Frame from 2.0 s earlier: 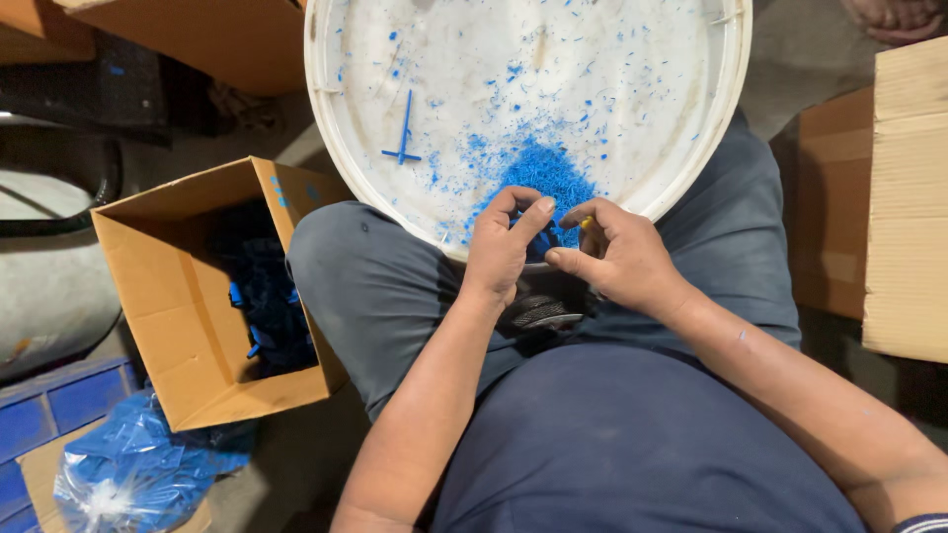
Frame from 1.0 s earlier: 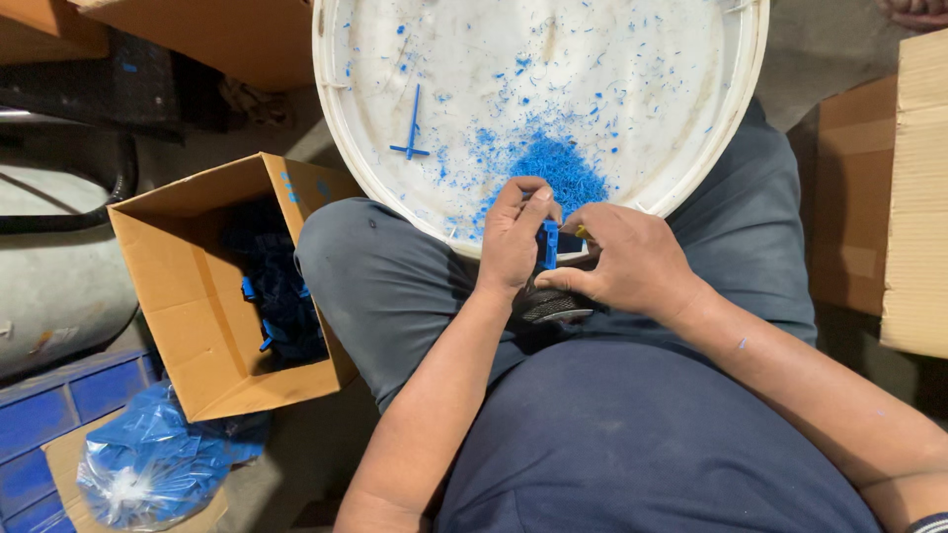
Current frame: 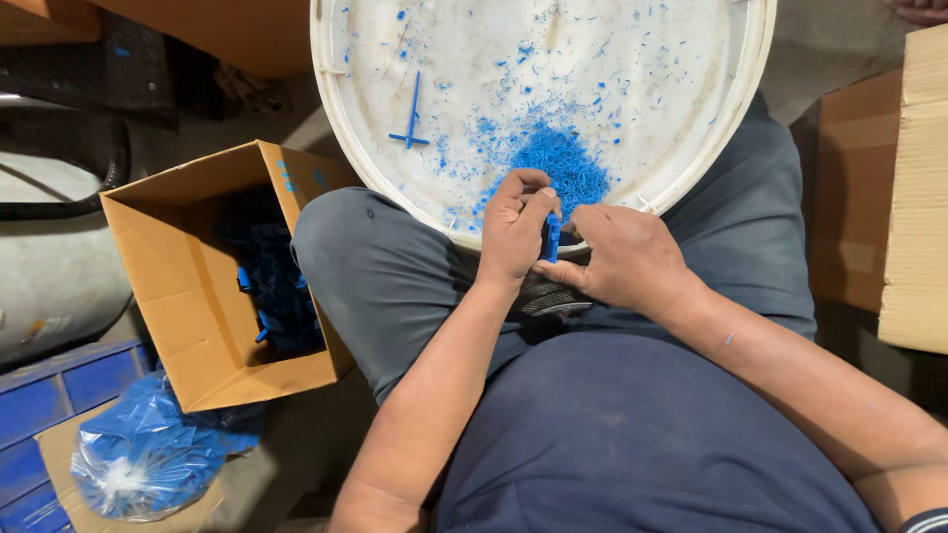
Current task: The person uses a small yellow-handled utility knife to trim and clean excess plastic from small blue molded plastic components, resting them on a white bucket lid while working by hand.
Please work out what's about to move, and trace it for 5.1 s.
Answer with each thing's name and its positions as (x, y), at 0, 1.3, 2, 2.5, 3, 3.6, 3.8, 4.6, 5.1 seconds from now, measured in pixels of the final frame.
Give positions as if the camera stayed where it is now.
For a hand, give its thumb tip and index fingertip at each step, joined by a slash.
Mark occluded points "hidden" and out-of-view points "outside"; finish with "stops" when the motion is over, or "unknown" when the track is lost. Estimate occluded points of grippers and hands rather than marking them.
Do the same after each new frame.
small blue molded plastic component: (551, 237) (553, 232) (555, 230) (556, 229) (553, 227) (555, 226) (556, 226) (548, 230) (551, 217)
yellow-handled utility knife: (573, 228) (575, 228) (573, 225) (571, 231) (572, 230) (571, 237) (576, 241) (572, 228) (597, 216)
left hand: (551, 193)/(551, 185) (553, 190)/(552, 180) (552, 190)/(553, 180) (551, 189)/(550, 179) (547, 188)/(545, 176) (549, 188)/(547, 176) (549, 188)/(545, 176) (535, 186)/(531, 183) (539, 190)/(534, 192)
right hand: (541, 271)/(583, 239) (541, 264)/(583, 241) (542, 262)/(581, 233) (542, 262)/(585, 252) (539, 259)/(587, 242) (541, 257)/(585, 252) (540, 257)/(586, 255) (543, 260)/(585, 240) (577, 227)/(579, 204)

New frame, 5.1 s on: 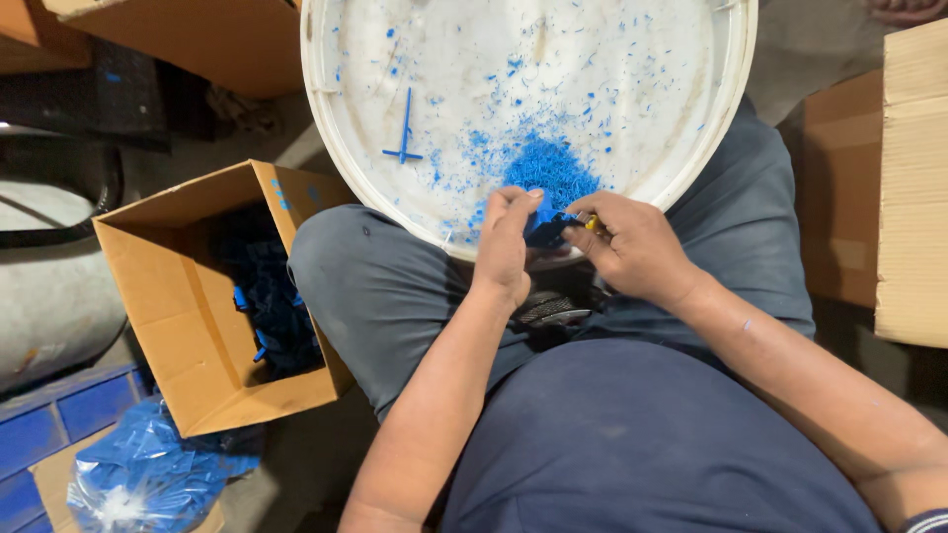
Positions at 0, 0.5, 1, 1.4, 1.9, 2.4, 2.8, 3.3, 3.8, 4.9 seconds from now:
small blue molded plastic component: (545, 225) (548, 211) (554, 213) (557, 213) (557, 212) (553, 218) (524, 213) (544, 222) (564, 227) (569, 227)
left hand: (532, 199)/(528, 201) (540, 188)/(553, 187) (546, 191)/(562, 190) (548, 190)/(568, 189) (546, 189)/(564, 191) (531, 190)/(562, 197) (508, 188)/(549, 204) (533, 193)/(545, 202) (550, 183)/(557, 197) (562, 178)/(564, 204)
right hand: (572, 235)/(573, 212) (555, 255)/(576, 214) (548, 249)/(575, 224) (551, 246)/(558, 204) (552, 245)/(588, 237) (562, 253)/(586, 217) (577, 225)/(580, 210) (580, 225)/(585, 197) (560, 260)/(596, 211) (554, 269)/(597, 211)

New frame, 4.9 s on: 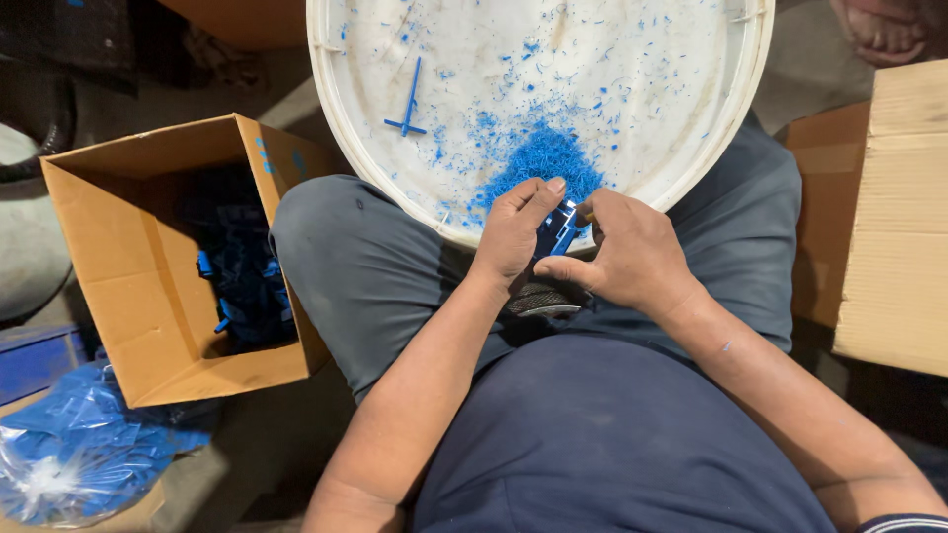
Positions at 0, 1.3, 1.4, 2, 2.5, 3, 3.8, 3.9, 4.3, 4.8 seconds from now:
small blue molded plastic component: (557, 231) (564, 228) (562, 228) (562, 229) (562, 231) (552, 217) (539, 219) (539, 219) (540, 213) (545, 211)
left hand: (556, 181)/(554, 207) (566, 185)/(560, 213) (564, 186)/(561, 214) (568, 185)/(560, 214) (569, 188)/(561, 217) (558, 192)/(547, 210) (533, 208)/(534, 189) (531, 206)/(529, 190) (537, 216)/(532, 199) (540, 213)/(534, 199)
right hand: (540, 272)/(586, 218) (542, 266)/(595, 222) (541, 265)/(591, 221) (539, 262)/(587, 237) (540, 267)/(591, 238) (553, 244)/(583, 255) (554, 237)/(579, 220) (551, 236)/(580, 220) (541, 235)/(570, 225) (543, 231)/(575, 240)

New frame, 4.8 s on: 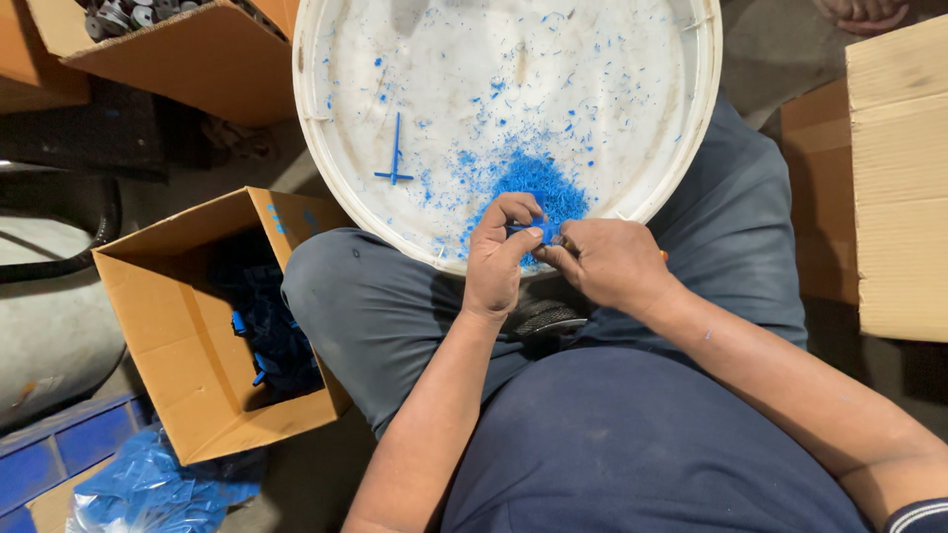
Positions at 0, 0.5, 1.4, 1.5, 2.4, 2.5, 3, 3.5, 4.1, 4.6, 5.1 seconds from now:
small blue molded plastic component: (539, 234) (546, 238) (523, 247) (526, 248) (532, 251) (532, 251) (534, 251) (535, 247) (537, 252) stops
yellow-handled utility knife: (570, 237) (577, 233) (555, 245) (550, 252) (552, 250) (560, 248) (565, 247) (561, 237) (565, 240) (562, 248) (555, 250)
left hand: (535, 237)/(527, 224) (542, 219)/(538, 220) (508, 202)/(523, 220) (514, 201)/(523, 222) (530, 204)/(532, 227) (531, 204)/(533, 227) (534, 205)/(533, 230) (523, 199)/(528, 224) (533, 209)/(532, 229) stops
right hand: (541, 254)/(575, 257) (551, 247)/(563, 221) (567, 242)/(554, 241) (561, 254)/(553, 248) (541, 260)/(546, 251) (540, 262)/(547, 251) (544, 263)/(548, 249) (564, 240)/(554, 232) (529, 285)/(561, 240) (529, 293)/(560, 248) (526, 293)/(560, 253)

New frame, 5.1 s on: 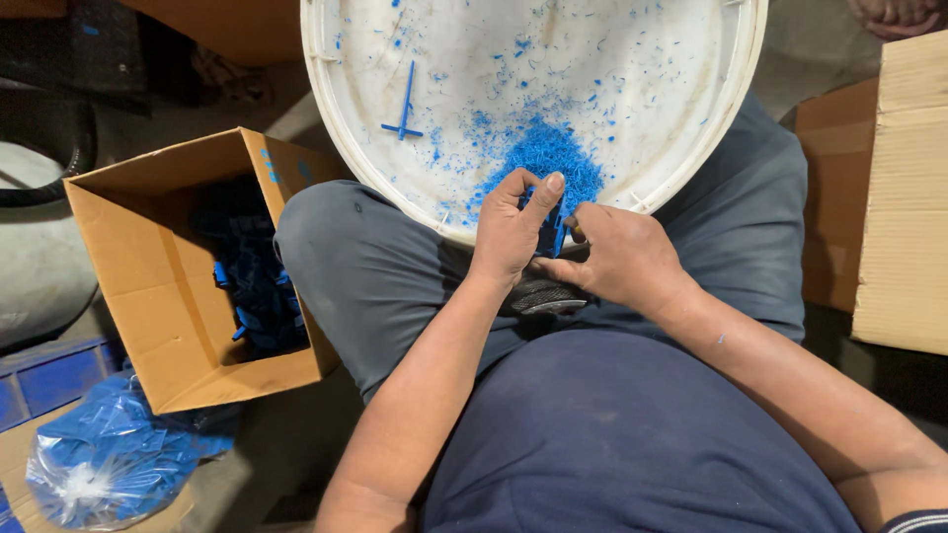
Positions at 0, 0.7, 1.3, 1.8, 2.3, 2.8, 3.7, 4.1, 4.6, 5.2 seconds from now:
small blue molded plastic component: (552, 230) (547, 226) (551, 222) (552, 224) (550, 224) (546, 218) (547, 207) (551, 212) (552, 225) (550, 224)
yellow-handled utility knife: (575, 227) (574, 235) (571, 244) (574, 235) (574, 235) (575, 246) (572, 230) (595, 194) (583, 197) (585, 216)
left hand: (557, 180)/(550, 204) (551, 174)/(545, 199) (552, 173)/(546, 200) (552, 173)/(546, 201) (549, 173)/(544, 200) (542, 171)/(541, 198) (517, 169)/(529, 188) (533, 171)/(534, 190) (547, 175)/(546, 195) (544, 176)/(545, 194)
right hand: (541, 269)/(580, 230) (537, 265)/(580, 245) (540, 262)/(583, 254) (539, 265)/(588, 247) (535, 262)/(585, 247) (542, 258)/(581, 255) (548, 238)/(576, 250) (591, 190)/(596, 197) (572, 198)/(585, 200) (568, 219)/(582, 218)

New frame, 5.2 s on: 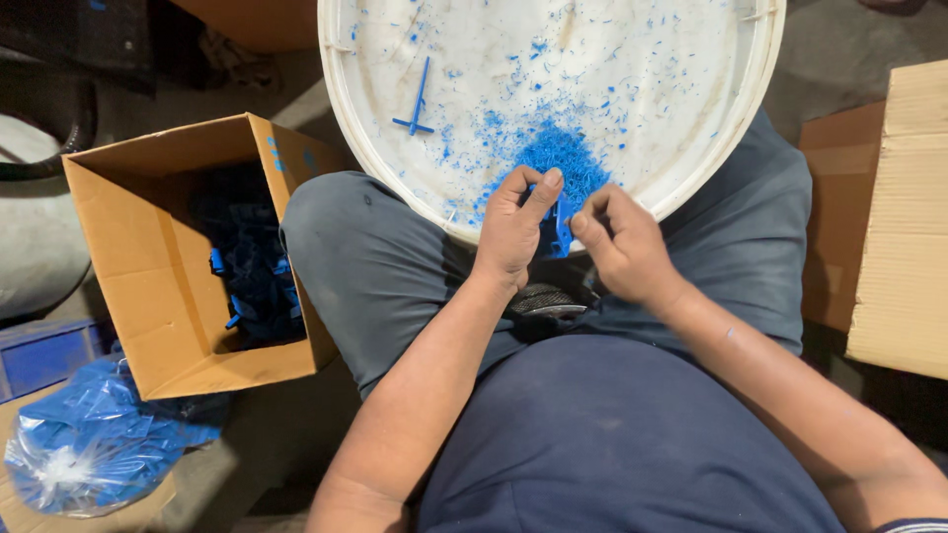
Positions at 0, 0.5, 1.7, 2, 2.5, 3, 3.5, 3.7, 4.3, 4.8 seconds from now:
small blue molded plastic component: (557, 225) (553, 222) (553, 204) (549, 197) (554, 207) (546, 218) (546, 219) (547, 221) (547, 222) (554, 228)
yellow-handled utility knife: (592, 219) (598, 222) (594, 235) (597, 237) (611, 238) (593, 230) (588, 227) (586, 228) (570, 258) (585, 240)
left hand: (553, 177)/(553, 195) (552, 175)/(546, 198) (538, 155)/(531, 175) (528, 143)/(529, 164) (531, 175)/(538, 175) (531, 180)/(537, 185) (531, 184)/(536, 185) (532, 187)/(537, 188) (536, 187)/(541, 184) (538, 177)/(542, 195)
right hand: (575, 222)/(588, 221) (585, 227)/(605, 218) (573, 251)/(572, 189) (574, 254)/(571, 185) (580, 249)/(595, 202) (556, 250)/(586, 224) (553, 251)/(584, 225) (551, 254)/(582, 226) (546, 270)/(579, 277) (552, 264)/(593, 248)

